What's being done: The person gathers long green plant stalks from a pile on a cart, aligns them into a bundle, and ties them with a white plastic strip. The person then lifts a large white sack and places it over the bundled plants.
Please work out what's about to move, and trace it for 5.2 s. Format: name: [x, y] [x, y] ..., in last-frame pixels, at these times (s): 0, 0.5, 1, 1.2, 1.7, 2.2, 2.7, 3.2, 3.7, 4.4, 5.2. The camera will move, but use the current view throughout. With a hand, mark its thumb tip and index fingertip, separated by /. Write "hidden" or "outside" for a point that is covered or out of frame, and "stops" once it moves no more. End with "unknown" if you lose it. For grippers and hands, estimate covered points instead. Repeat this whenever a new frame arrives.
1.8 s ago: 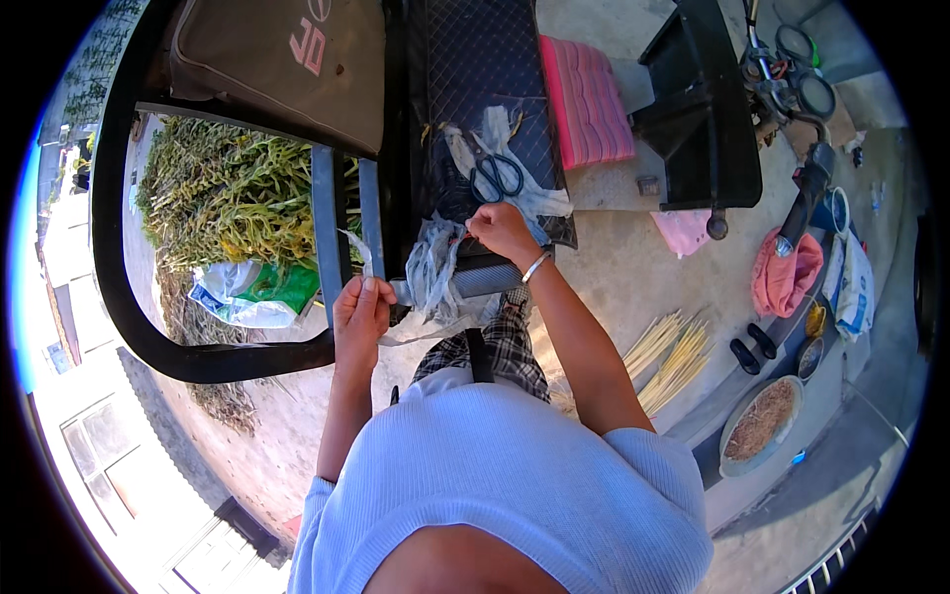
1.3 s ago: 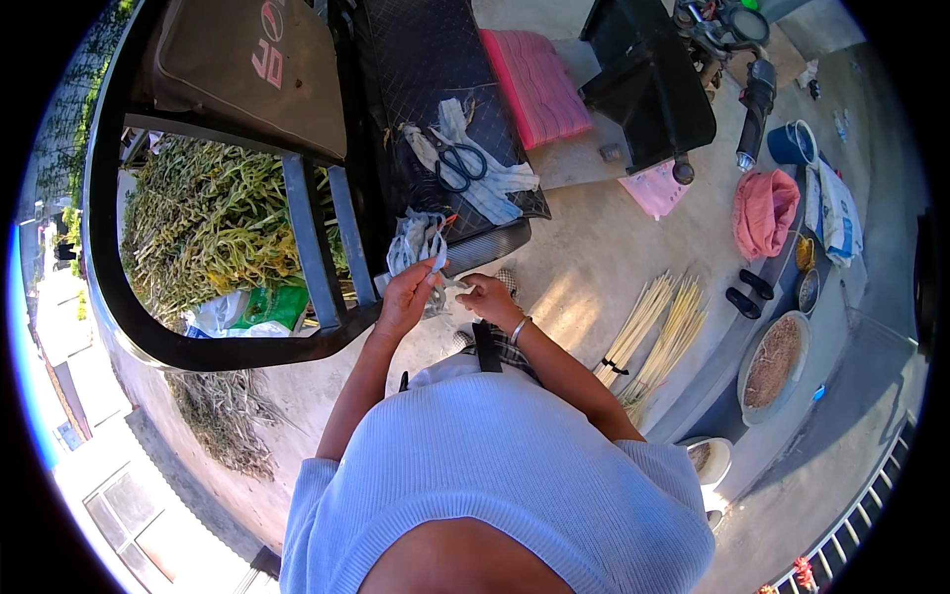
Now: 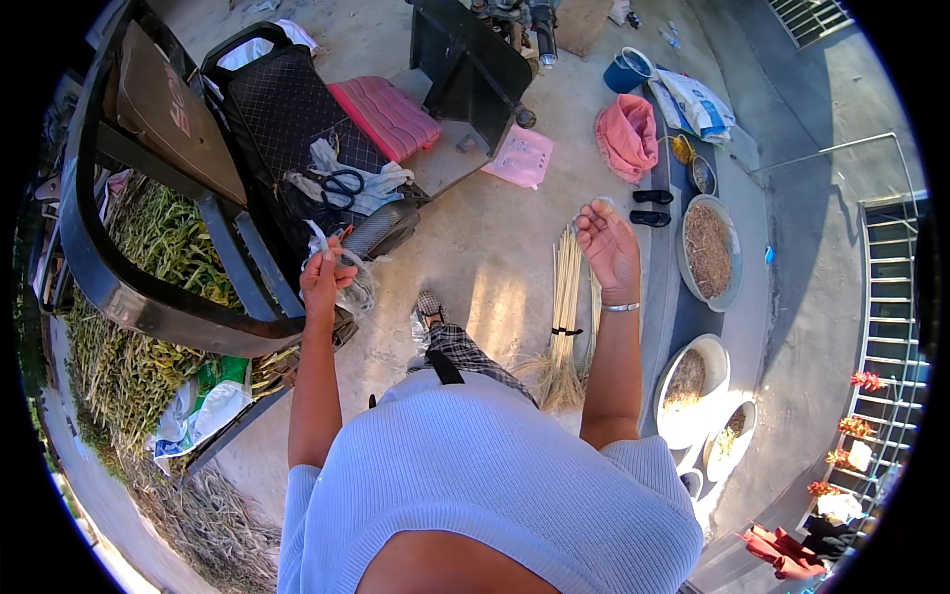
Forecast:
white knotted tying strip: [332, 263] [401, 327] [317, 431] [299, 471] [258, 493] [217, 491] [216, 523] [203, 552] [186, 535] [178, 525] [178, 533]
left hand: [330, 252]/[340, 248] [386, 363]/[387, 359] [323, 428]/[315, 429] [302, 458]/[296, 456] [263, 490]/[266, 490] [224, 494]/[226, 495] [226, 529]/[223, 529] [201, 546]/[205, 547] [183, 544]/[183, 541] [179, 523]/[185, 524] [179, 530]/[182, 531]
right hand: [609, 213]/[597, 207] [406, 310]/[398, 290] [316, 427]/[316, 428] [297, 471]/[291, 469] [263, 492]/[251, 483] [209, 484]/[216, 485] [206, 521]/[208, 519] [199, 551]/[193, 556] [175, 522]/[178, 523] [174, 524]/[176, 523] [176, 533]/[172, 531]

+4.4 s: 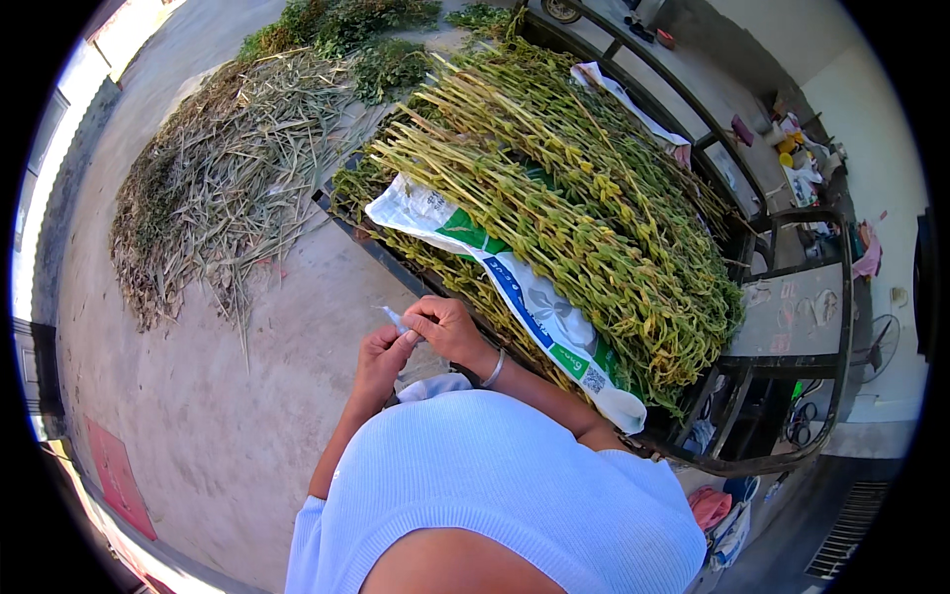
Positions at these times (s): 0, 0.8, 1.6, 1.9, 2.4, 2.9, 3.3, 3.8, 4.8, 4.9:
white knotted tying strip: [401, 325] [405, 342] [404, 336] [399, 338] [406, 336] [432, 319] [483, 289] [491, 274] [528, 220] [530, 222]
left hand: [411, 332]/[413, 344] [406, 339]/[397, 339] [403, 334]/[392, 333] [402, 340]/[389, 341] [414, 337]/[401, 336] [429, 317]/[432, 311] [477, 294]/[481, 286] [479, 280]/[474, 267] [469, 203]/[460, 228] [465, 205]/[458, 228]
right hand: [406, 321]/[406, 323] [422, 352]/[424, 344] [415, 338]/[420, 335] [416, 353]/[419, 348] [418, 341]/[427, 342] [442, 317]/[435, 312] [488, 284]/[483, 285] [522, 284]/[526, 292] [607, 222]/[593, 235] [609, 221]/[595, 235]

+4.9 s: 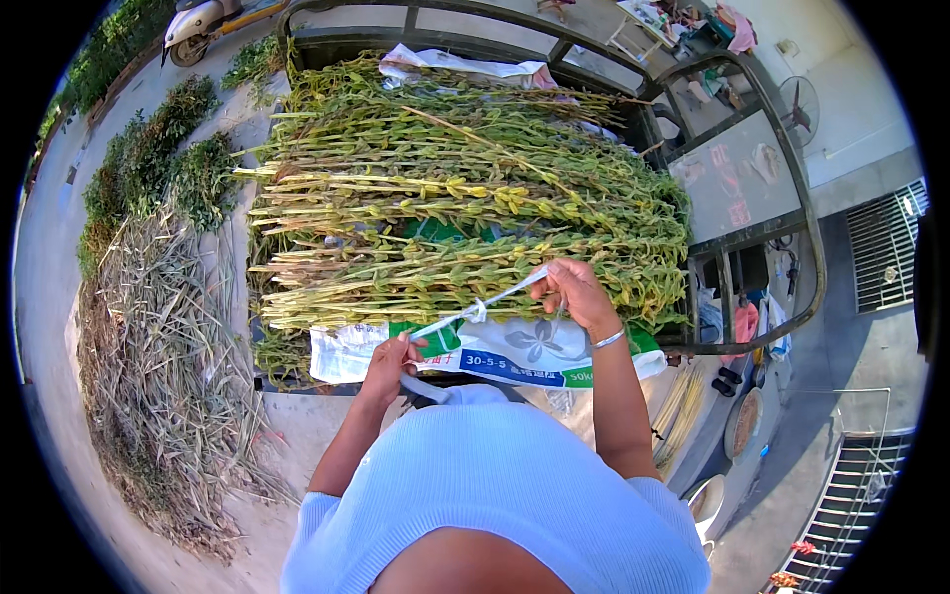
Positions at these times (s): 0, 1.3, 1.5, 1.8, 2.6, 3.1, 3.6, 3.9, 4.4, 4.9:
white knotted tying strip: [475, 310] [513, 320] [504, 319] [509, 322] [541, 328] [520, 324] [456, 284] [446, 262] stops
bundle of green plant stalks: [468, 282] [460, 315] [455, 307] [458, 310] [470, 333] [464, 329] [470, 281] [474, 271] stops
left hand: [401, 331]/[414, 356] [475, 316]/[473, 306] [471, 309]/[469, 303] [469, 313]/[468, 309] [475, 319]/[477, 319] [476, 323]/[479, 325] [465, 314]/[468, 319] [459, 303]/[463, 309] [455, 311]/[457, 318] [468, 314]/[469, 324]
right hand: [550, 260]/[544, 280] [482, 273]/[481, 284] [477, 271]/[490, 275] [474, 260]/[482, 267] [491, 296]/[491, 307] [495, 294]/[492, 300] [516, 243]/[516, 236] [492, 325]/[492, 327] [475, 326]/[479, 324] [462, 318]/[467, 327]

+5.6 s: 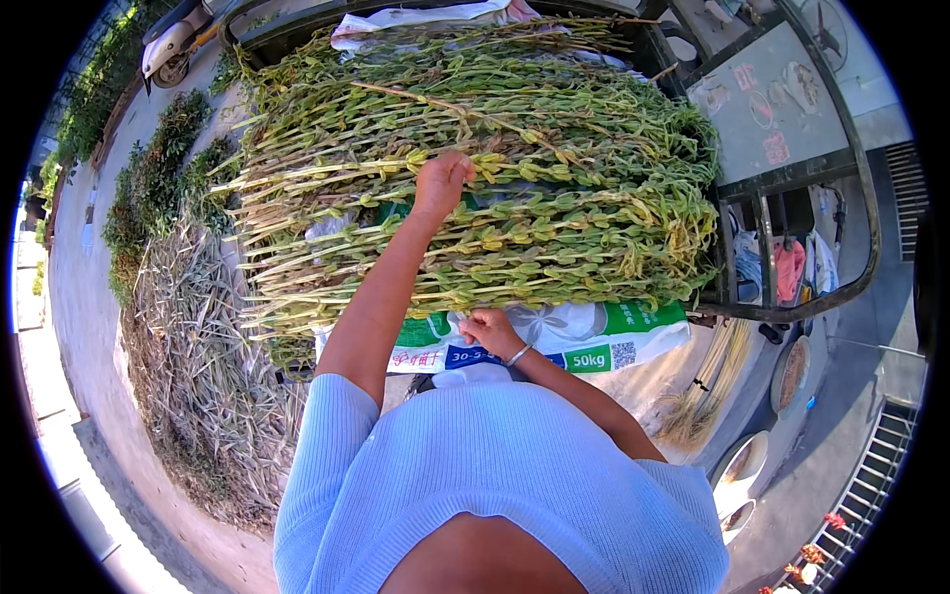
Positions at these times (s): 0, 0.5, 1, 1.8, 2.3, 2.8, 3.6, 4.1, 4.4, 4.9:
white knotted tying strip: [456, 316] [451, 211] [455, 239] [450, 232] [456, 253] [463, 275] [459, 260] [459, 264] [457, 266] [450, 274]
left hand: [464, 162]/[469, 172] [458, 230]/[466, 245] [454, 268]/[463, 271] [457, 263]/[464, 267] [464, 271]/[459, 269] [465, 273]/[466, 273] [456, 307]/[459, 303] [470, 300]/[467, 299] [466, 299]/[470, 301] [451, 311]/[458, 309]
right hand: [460, 323]/[466, 335] [473, 294]/[474, 311] [469, 311]/[479, 313] [450, 255]/[456, 256] [451, 255]/[462, 255] [452, 246]/[454, 244] [473, 241]/[479, 245] [478, 229]/[484, 247] [505, 319]/[506, 317] [493, 335]/[501, 335]

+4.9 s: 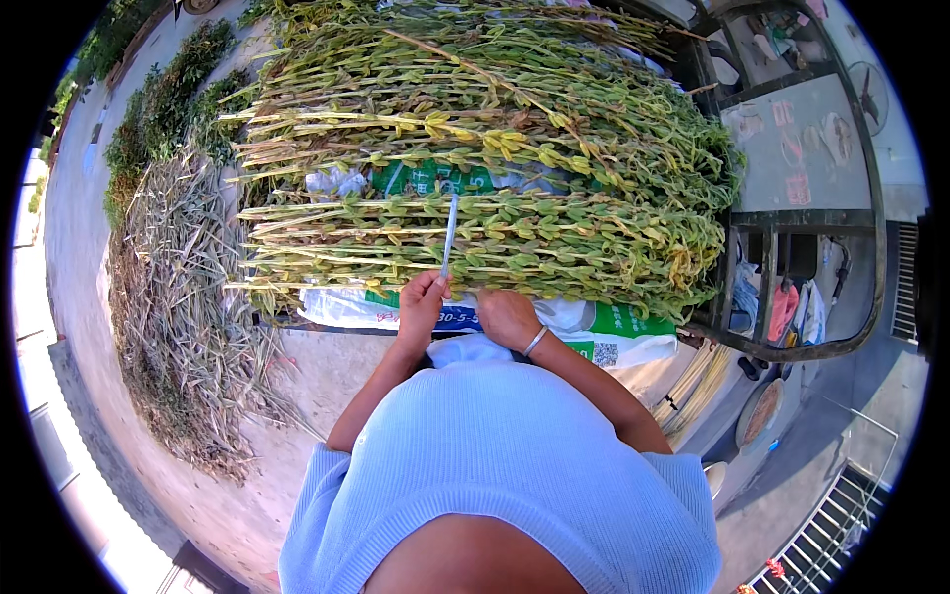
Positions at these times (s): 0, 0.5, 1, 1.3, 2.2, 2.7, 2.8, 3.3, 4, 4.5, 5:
white knotted tying strip: [448, 241] [458, 221] [461, 211] [462, 242] [459, 246] [464, 235] [465, 236] [461, 232] [463, 230] [458, 219] [461, 237]
left hand: [442, 278]/[450, 278] [463, 286]/[464, 284] [468, 277]/[466, 266] [468, 290]/[467, 283] [455, 299]/[452, 298] [481, 293]/[478, 291] [480, 296]/[474, 293] [447, 260]/[443, 260] [468, 266]/[471, 262] [464, 262]/[456, 263] [466, 260]/[459, 265]
right hand: [481, 311]/[489, 312] [451, 276]/[461, 270] [456, 246]/[464, 242] [463, 264]/[469, 251] [471, 255]/[475, 255] [468, 200]/[480, 225] [471, 187]/[482, 214] [466, 280]/[483, 270] [466, 245]/[480, 255] [443, 243]/[463, 251] [477, 256]/[480, 230]

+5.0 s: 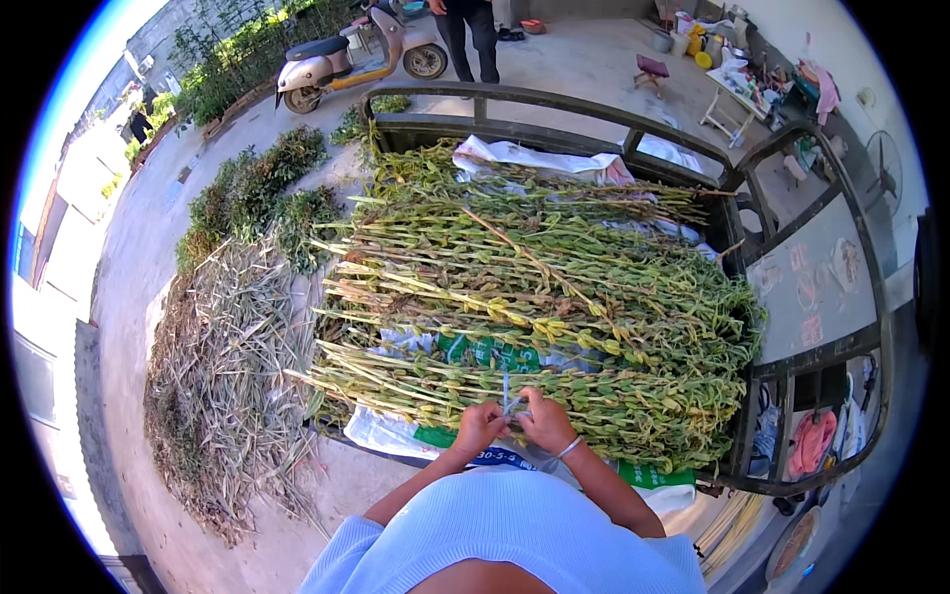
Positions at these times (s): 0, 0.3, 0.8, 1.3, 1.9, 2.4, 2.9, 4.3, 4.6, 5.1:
white woven sack with pink print: [542, 160] [542, 160] [542, 160] [542, 160] [542, 160] [542, 160] [542, 160] [527, 159] [523, 159] [567, 207]
left hand: [508, 419]/[502, 422] [505, 417]/[498, 416] [508, 424]/[507, 422] [505, 414]/[505, 412] [503, 418]/[503, 415] [493, 445]/[502, 426] [453, 460]/[447, 425] [488, 416]/[496, 392] [488, 421]/[495, 396] [477, 403]/[492, 378]
right hand: [517, 417]/[523, 395] [515, 431]/[522, 428] [540, 397]/[542, 394] [513, 409]/[507, 405] [513, 407]/[516, 405] [520, 402]/[522, 394] [557, 370]/[567, 357] [565, 177]/[564, 170] [567, 175]/[570, 173] [577, 254]/[583, 253]

